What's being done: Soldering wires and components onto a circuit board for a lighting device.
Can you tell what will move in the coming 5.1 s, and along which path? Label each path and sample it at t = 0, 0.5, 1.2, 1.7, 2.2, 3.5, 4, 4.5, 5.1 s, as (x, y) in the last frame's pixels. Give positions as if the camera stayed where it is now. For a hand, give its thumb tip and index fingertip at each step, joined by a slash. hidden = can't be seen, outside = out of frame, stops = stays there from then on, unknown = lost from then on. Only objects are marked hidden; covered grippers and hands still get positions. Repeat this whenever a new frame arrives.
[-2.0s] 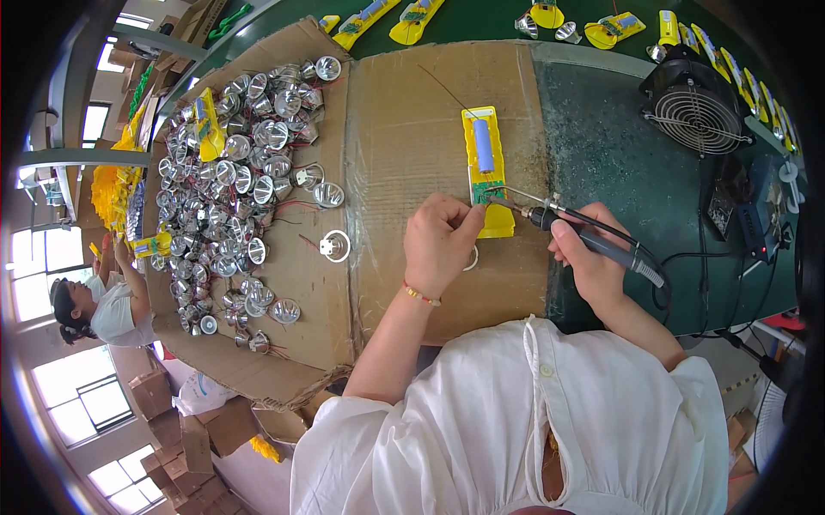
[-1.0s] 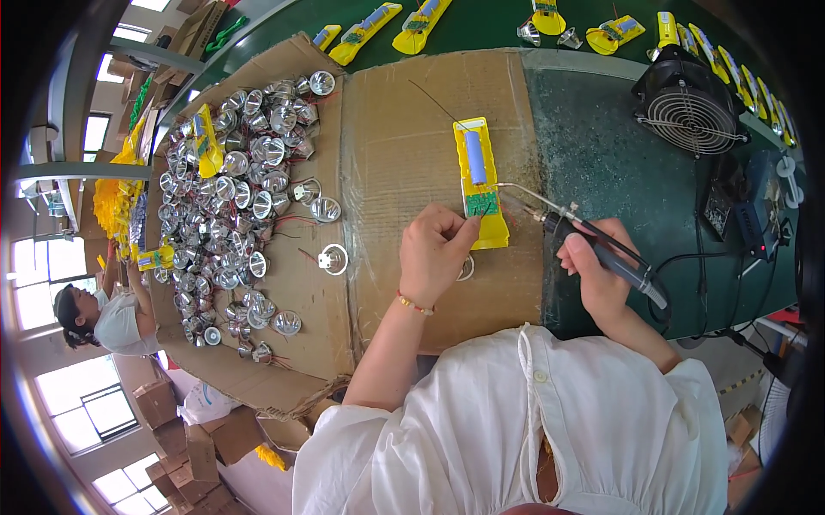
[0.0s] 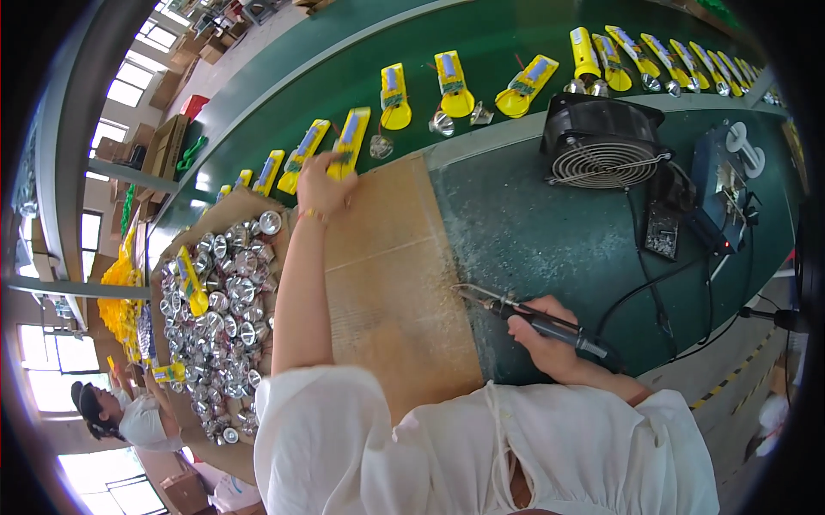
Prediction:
soldering iron with solder feeder: (548, 323) (558, 308) (526, 343) (517, 339) (526, 337) (527, 335) (518, 334) (504, 332) (532, 327)
yellow housing with battery and board: (348, 142) (411, 293) stops
left hand: (355, 172)/(339, 153) (346, 345)/(314, 341) (391, 327)/(393, 327) (422, 330)/(417, 332) (420, 327)/(415, 332) (407, 344)/(404, 336) (409, 326)/(406, 327) stops
right hand: (512, 318)/(520, 312) (535, 300)/(538, 291) (499, 338)/(506, 327) (484, 336)/(496, 328) (499, 330)/(507, 322) (499, 329)/(508, 321) (490, 329)/(499, 321) (478, 326)/(487, 320) (506, 318)/(512, 312)

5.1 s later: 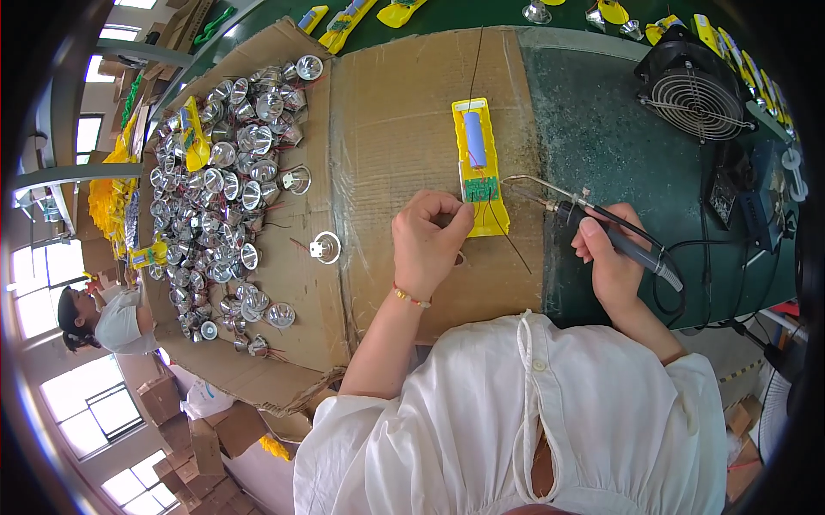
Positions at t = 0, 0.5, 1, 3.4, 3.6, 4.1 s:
soldering iron with solder feeder: (610, 236) (624, 234) (612, 230) (587, 229) (579, 226) (576, 220)
yellow housing with battery and board: (401, 9) (401, 9) outside outside stops
silver reflector cup with wires: (325, 247) (325, 247) (325, 247) hidden (452, 241) (453, 240)
left hand: (467, 204)/(462, 214) (459, 211)/(450, 211) outside (453, 195)/(448, 203) stops
right hand: (585, 218)/(588, 215) (607, 217)/(609, 214) (594, 223)/(600, 221) (560, 215)/(566, 210) (553, 214)/(559, 208) (549, 206)/(554, 205)

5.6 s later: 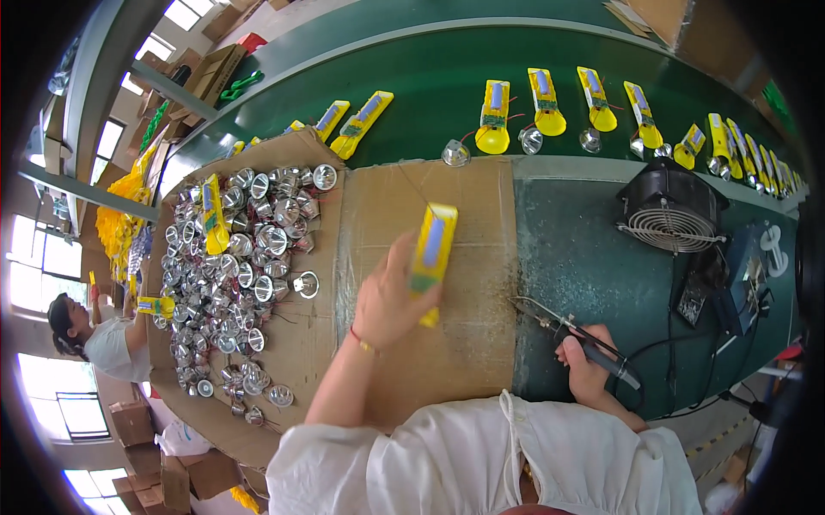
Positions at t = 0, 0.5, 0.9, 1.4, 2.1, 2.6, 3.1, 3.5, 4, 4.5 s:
soldering iron with solder feeder: (586, 344) (594, 346) (592, 341) (587, 346) (535, 365) (542, 361) (549, 367) (537, 373) (550, 367) (568, 364)
yellow housing with battery and board: (432, 257) (446, 312) stops
handful of silver reflector cups: (299, 193) (289, 205) (305, 272) (319, 309) stops
silver reflector cup with wires: hidden hidden hidden hidden hidden hidden (402, 375) (407, 361) (412, 357) hidden
left hand: (429, 276)/(409, 229) (314, 189)/(292, 174) (347, 277)/(332, 253) (360, 236)/(357, 239) (432, 331)/(429, 330) (431, 329)/(428, 332) (410, 354)/(412, 346) (433, 337)/(429, 336) (434, 332)/(432, 333) (430, 328)/(424, 327)
right hand: (566, 337)/(573, 333) (574, 332)/(580, 328) (575, 328)/(577, 324) (569, 333)/(573, 328) (508, 356)/(517, 349) (515, 355)/(525, 349) (527, 361)/(536, 353) (510, 365)/(521, 358) (526, 361)/(535, 354) (546, 355)/(553, 348)

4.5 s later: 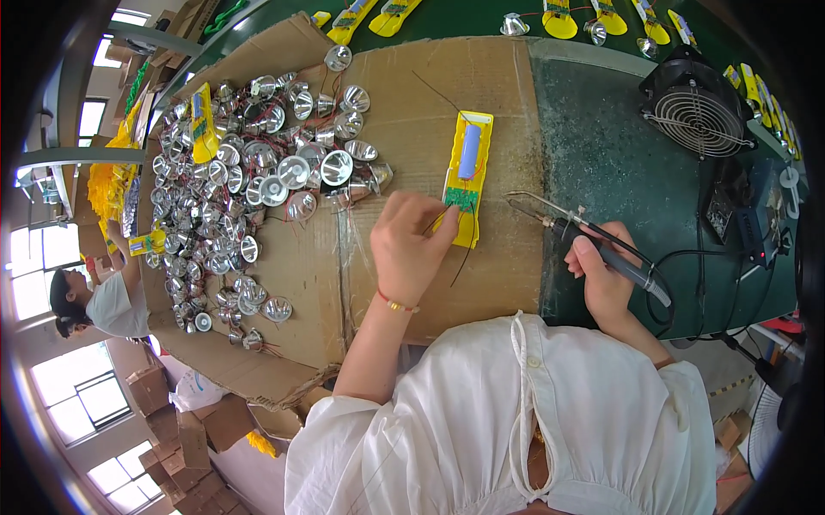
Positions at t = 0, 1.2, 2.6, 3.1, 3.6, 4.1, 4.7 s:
soldering iron with solder feeder: (602, 251) (622, 241) (618, 260) (611, 260) (577, 264) (575, 256) (589, 259)
yellow housing with battery and board: (394, 13) (405, 118) (480, 185) stops
silver reflector cup with wires: hidden hidden hidden hidden (440, 257) (432, 231) (434, 239)
left hand: (444, 207)/(438, 207) (405, 167)/(388, 116) (398, 159)/(389, 154) (412, 151)/(403, 156) (452, 218)/(447, 221) (454, 216)/(448, 221) (464, 240)/(459, 230)
right hand: (578, 238)/(584, 233) (602, 226)/(603, 223) (594, 240)/(596, 236) (586, 244)/(591, 240) (548, 258)/(561, 246) (549, 245)/(556, 239) (563, 247)/(570, 240)

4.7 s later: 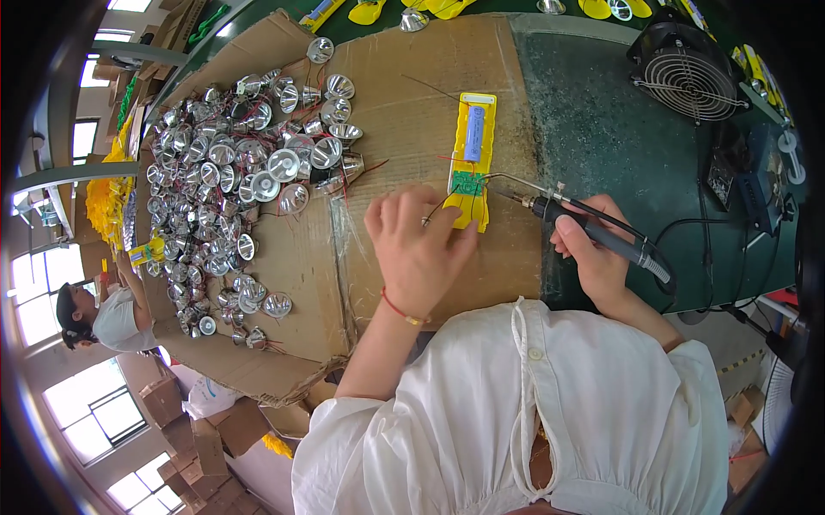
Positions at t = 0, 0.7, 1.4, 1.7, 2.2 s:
soldering iron with solder feeder: (589, 228) (590, 230) (584, 232) (597, 230) (632, 215)
yellow housing with battery and board: (470, 161) (470, 161) (470, 161) (470, 161) (527, 49)
silver reflector cup with wires: (427, 219) hidden hidden hidden (495, 121)
left hand: (458, 218)/(451, 208) (454, 210)/(448, 206) (459, 201)/(452, 201) (458, 200)/(449, 200) (491, 75)/(485, 81)
right hand: (560, 218)/(567, 210) (562, 221)/(569, 213) (554, 222)/(563, 215) (570, 219)/(577, 212) (607, 199)/(612, 196)

